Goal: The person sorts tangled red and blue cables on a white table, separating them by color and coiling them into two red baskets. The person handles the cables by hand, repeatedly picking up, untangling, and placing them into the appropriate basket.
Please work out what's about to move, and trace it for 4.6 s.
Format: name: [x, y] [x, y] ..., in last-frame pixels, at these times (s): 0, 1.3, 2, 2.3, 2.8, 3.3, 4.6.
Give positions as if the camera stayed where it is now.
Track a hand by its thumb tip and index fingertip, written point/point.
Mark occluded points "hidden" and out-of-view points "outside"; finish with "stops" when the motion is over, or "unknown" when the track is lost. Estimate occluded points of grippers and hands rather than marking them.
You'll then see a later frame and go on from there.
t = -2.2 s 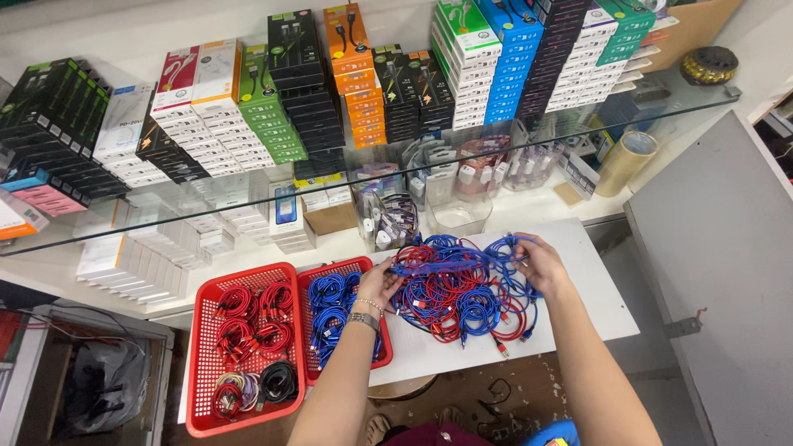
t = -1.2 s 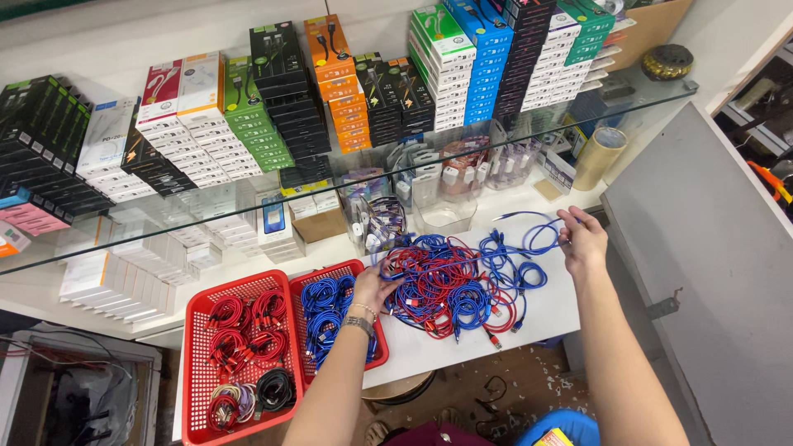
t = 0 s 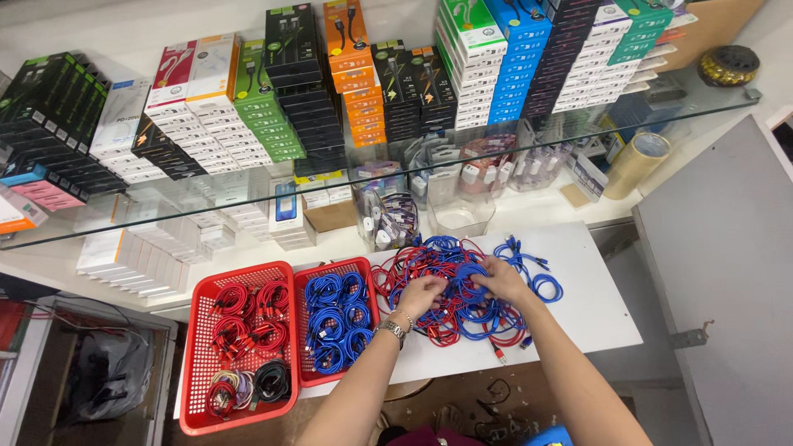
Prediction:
blue cable: hidden [492, 248] [450, 264] [440, 256] [477, 250] [428, 253] [444, 250]
left hand: [442, 285]/[444, 284] [410, 258]/[406, 259] [460, 290]/[449, 290] [457, 258]/[452, 265] [449, 285]/[454, 257] [418, 246]/[425, 237] [428, 247]/[441, 254]
right hand: [471, 278]/[476, 273] [512, 242]/[520, 251] [458, 257]/[452, 259] [451, 257]/[448, 263] [492, 225]/[497, 227] [439, 286]/[434, 281] [465, 254]/[455, 263]

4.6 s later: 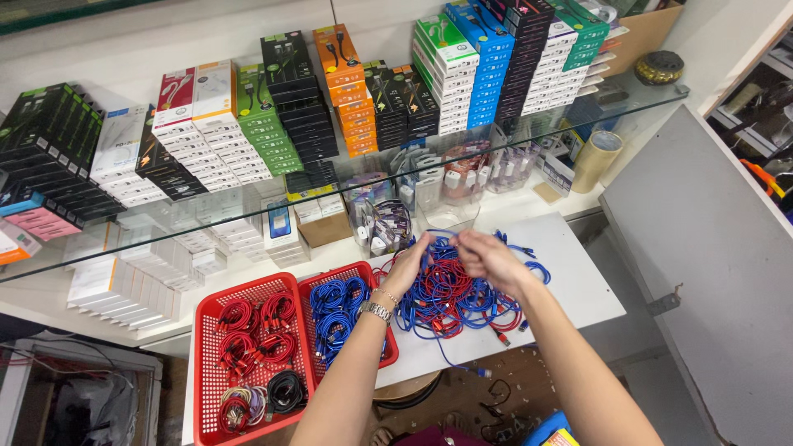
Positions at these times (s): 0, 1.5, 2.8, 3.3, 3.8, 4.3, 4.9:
blue cable: [441, 238] [457, 238] [426, 249] [414, 260] [445, 241] [428, 250] [411, 256]
left hand: [426, 238]/[437, 244] [428, 252]/[431, 264] [413, 220]/[426, 222] [413, 214]/[427, 213] [439, 245]/[447, 260] [423, 240]/[429, 251] [419, 226]/[428, 230]
right hand: [462, 236]/[453, 247] [482, 234]/[477, 235] [430, 273]/[416, 274] [427, 303]/[420, 316] [471, 228]/[467, 236] [441, 259]/[436, 272] [421, 284]/[410, 297]

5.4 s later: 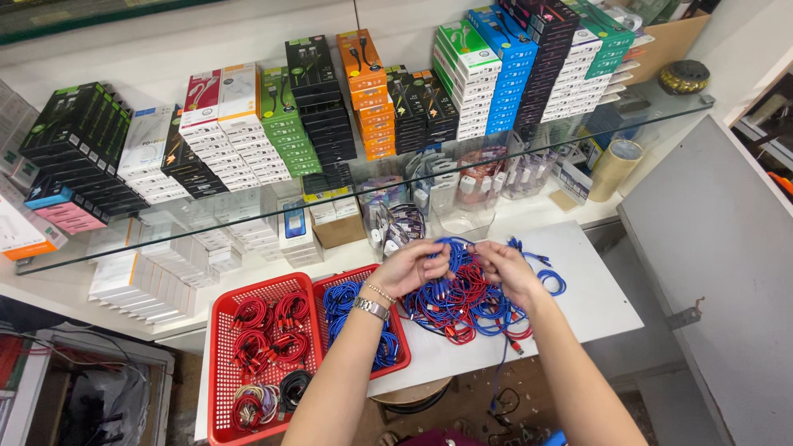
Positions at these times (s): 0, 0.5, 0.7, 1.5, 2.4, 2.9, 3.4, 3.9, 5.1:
blue cable: [451, 254] [447, 260] [450, 263] [452, 263] [447, 265] [444, 261] [449, 269] [414, 273] [359, 297]
left hand: [439, 241]/[444, 256] [448, 258]/[440, 277] [452, 260]/[449, 279] [447, 263]/[441, 281] [452, 256]/[455, 264] [442, 272]/[434, 260] [448, 261]/[449, 259] [400, 271]/[398, 263] [358, 306]/[350, 307]
right hand: [479, 248]/[469, 253] [467, 265]/[461, 274] [480, 261]/[471, 270] [486, 249]/[479, 254] [458, 265]/[459, 272] [459, 265]/[460, 257] [466, 263]/[457, 252] [432, 271]/[425, 260] [366, 279]/[358, 276]

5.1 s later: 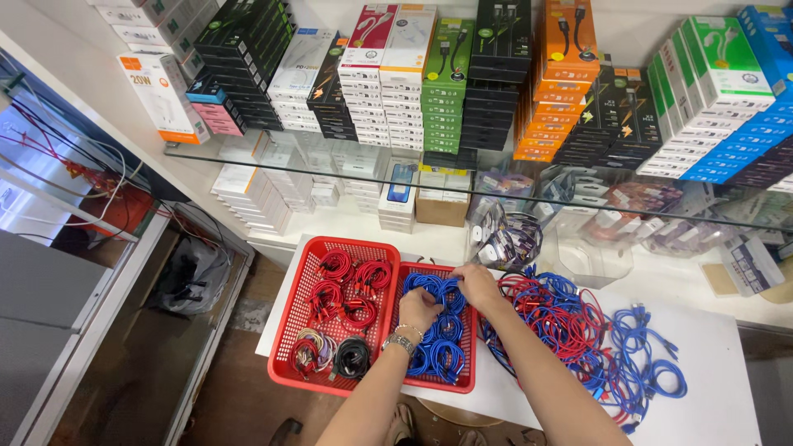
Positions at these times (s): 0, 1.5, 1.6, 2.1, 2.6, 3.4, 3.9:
blue cable: hidden hidden hidden [573, 300] [573, 300] [555, 308] [566, 279]
left hand: [441, 307]/[433, 303] [520, 328]/[517, 327] [517, 327]/[514, 325] [518, 330]/[506, 311] [532, 311]/[528, 308] [550, 313]/[546, 323] [540, 312]/[544, 306]
right hand: [460, 283]/[452, 275] [554, 351]/[562, 332] [554, 356]/[564, 339] [626, 331]/[625, 322] [589, 339]/[603, 314] [569, 315]/[559, 312] [599, 307]/[578, 316]

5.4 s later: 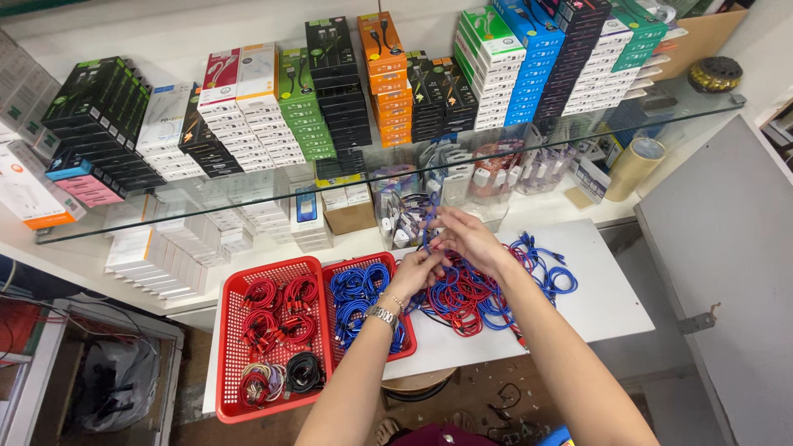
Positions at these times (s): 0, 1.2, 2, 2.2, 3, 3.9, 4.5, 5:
blue cable: [432, 235] [461, 251] [451, 236] [445, 233] [423, 272] [449, 247] [461, 247] [463, 248]
left hand: [443, 254]/[449, 265] [442, 242]/[448, 254] [457, 264]/[456, 259] [450, 248]/[448, 256] [404, 223]/[412, 229] [450, 248]/[451, 245] [449, 238]/[456, 243] [439, 227]/[448, 244]
right hand: [448, 219]/[436, 213] [478, 262]/[474, 267] [469, 228]/[458, 228] [448, 242]/[437, 232] [472, 287]/[461, 294] [461, 260]/[456, 271] [478, 260]/[465, 265] [472, 251]/[454, 253]

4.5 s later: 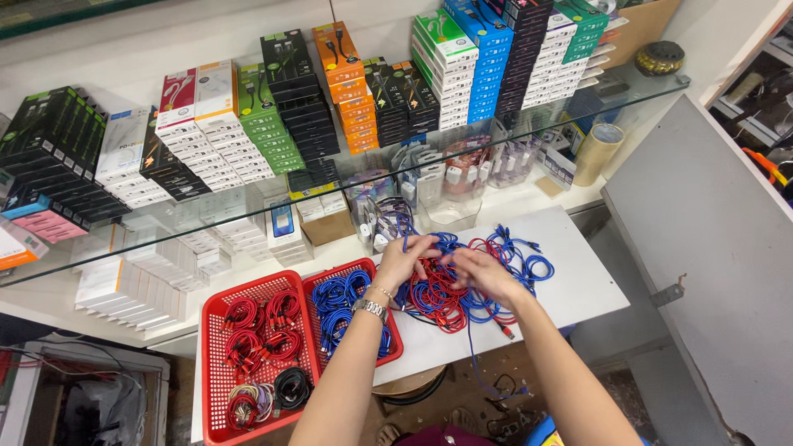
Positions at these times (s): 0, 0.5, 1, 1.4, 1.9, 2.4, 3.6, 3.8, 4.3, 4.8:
blue cable: [440, 247] [441, 247] [439, 241] [443, 242] [414, 246] [427, 241] [411, 261] [426, 258] [413, 257] [439, 250]
left hand: [427, 238]/[435, 243] [416, 228]/[427, 244] [428, 234]/[435, 250] [430, 241]/[433, 260] [402, 215]/[415, 215] [412, 244]/[421, 265] [409, 233]/[418, 239] [424, 250]/[427, 274] [412, 224]/[422, 231] [422, 237]/[432, 251]
right hand: [458, 258]/[446, 264] [450, 250]/[433, 253] [454, 251]/[448, 243] [459, 242]/[452, 239] [426, 264]/[417, 271] [451, 224]/[444, 235] [423, 280]/[416, 292] [448, 249]/[441, 261] [423, 282]/[416, 296] [465, 246]/[457, 253]

